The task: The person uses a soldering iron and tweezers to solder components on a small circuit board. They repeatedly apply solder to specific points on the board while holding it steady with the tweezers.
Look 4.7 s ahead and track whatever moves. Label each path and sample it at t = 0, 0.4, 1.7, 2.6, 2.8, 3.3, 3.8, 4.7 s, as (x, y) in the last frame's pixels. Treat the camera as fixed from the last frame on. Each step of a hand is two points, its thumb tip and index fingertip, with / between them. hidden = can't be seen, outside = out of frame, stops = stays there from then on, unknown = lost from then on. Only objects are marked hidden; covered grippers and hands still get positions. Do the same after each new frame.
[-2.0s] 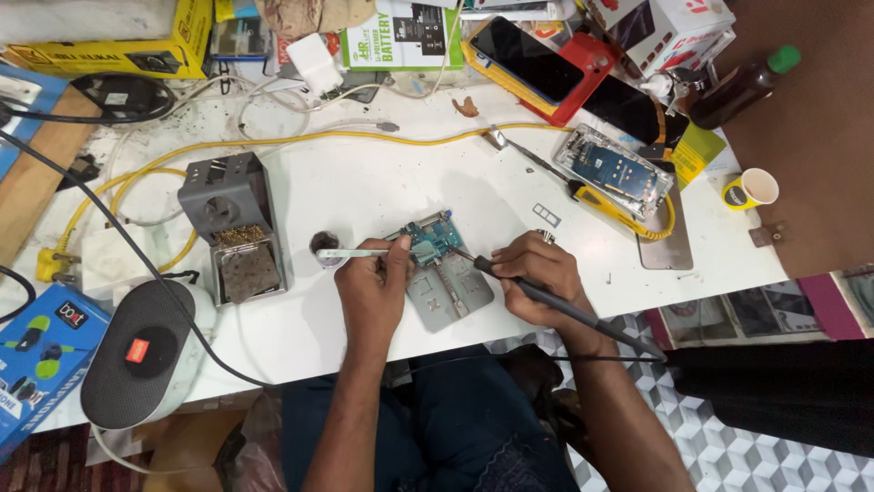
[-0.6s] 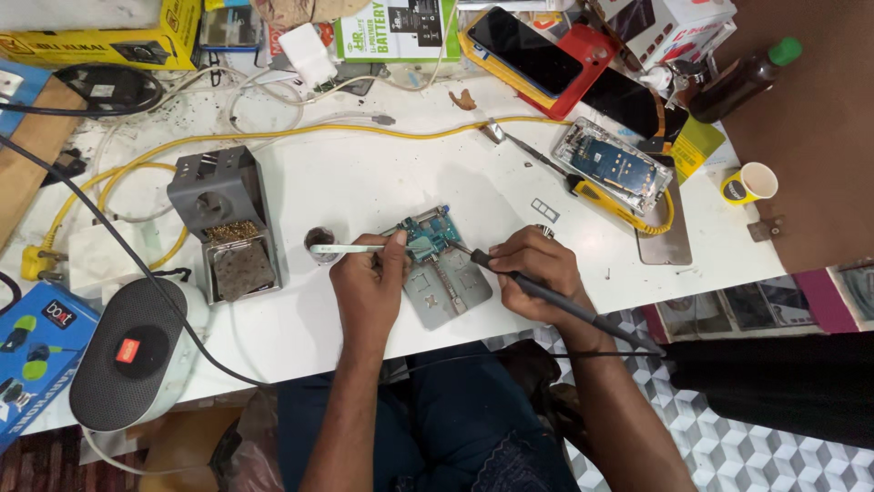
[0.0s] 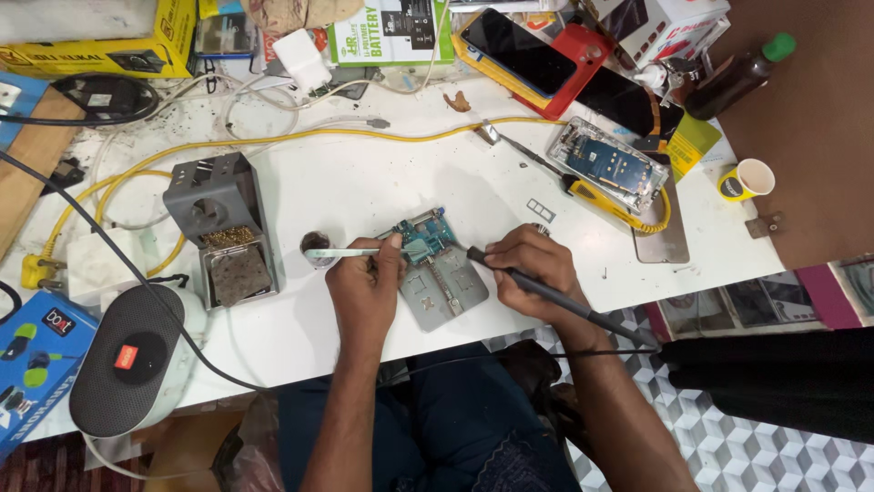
dark gray soldering iron: (542, 291) (543, 290) (549, 288) (568, 231) (565, 231) (544, 251) (539, 243) (544, 237)
left hand: (399, 237)/(400, 253) (399, 237)/(400, 253) (401, 237)/(403, 254) (380, 243)/(386, 250) (387, 242)/(392, 248) (402, 244)/(403, 247) stops
right hand: (496, 275)/(492, 265) (496, 274)/(496, 264) (504, 272)/(503, 263) (564, 211)/(542, 212) (534, 229)/(530, 215) (505, 247)/(506, 242) (501, 240)/(504, 240) (509, 224)/(506, 243)

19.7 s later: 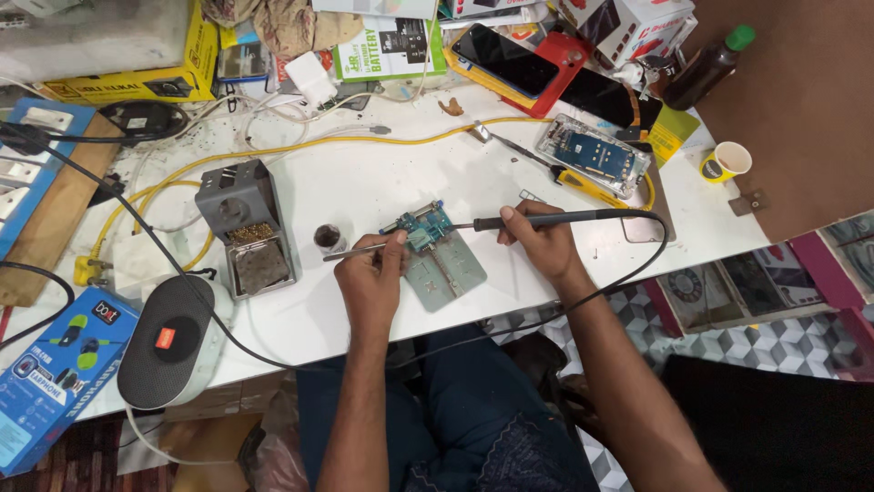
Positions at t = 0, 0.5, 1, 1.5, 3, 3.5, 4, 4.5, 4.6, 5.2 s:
dark gray soldering iron: (535, 220) (535, 221) (538, 223) (549, 215) (535, 241) (534, 241) (537, 230) (535, 223) stops
left hand: (404, 233)/(403, 242) (404, 234)/(404, 243) (404, 237)/(404, 247) (403, 236)/(402, 244) (404, 236)/(400, 238) (405, 235)/(402, 240) (404, 234)/(401, 236) (400, 232)/(397, 233) (401, 233)/(397, 231) (404, 235)/(393, 223)
right hand: (505, 211)/(506, 232) (506, 211)/(507, 232) (510, 216)/(509, 235) (522, 210)/(516, 203) (500, 243)/(499, 232) (501, 243)/(498, 231) (506, 227)/(503, 221) (501, 226)/(502, 213) stops

